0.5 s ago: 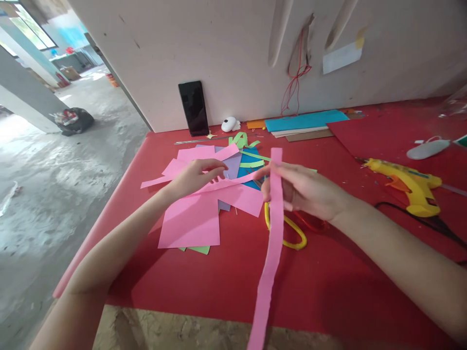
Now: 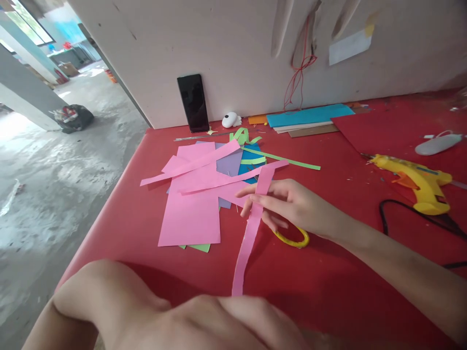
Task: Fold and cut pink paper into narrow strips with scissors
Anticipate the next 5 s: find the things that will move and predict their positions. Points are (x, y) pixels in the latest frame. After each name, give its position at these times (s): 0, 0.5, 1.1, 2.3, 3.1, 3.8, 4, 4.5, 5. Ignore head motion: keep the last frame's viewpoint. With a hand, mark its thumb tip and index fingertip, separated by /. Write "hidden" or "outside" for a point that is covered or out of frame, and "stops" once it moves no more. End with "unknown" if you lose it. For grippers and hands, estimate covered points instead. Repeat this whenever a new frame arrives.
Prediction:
long pink paper strip: (247, 245) (244, 259) (238, 226) (233, 204) (230, 198) (242, 206) (242, 204) (262, 200) (274, 195)
right hand: (244, 202)/(247, 216) (248, 204)/(252, 226) (245, 193)/(256, 198) (246, 199)/(254, 182) (251, 193)/(252, 197) (240, 195)/(251, 189) (238, 197)/(244, 191) (251, 181)/(251, 184) (250, 183)/(264, 194)

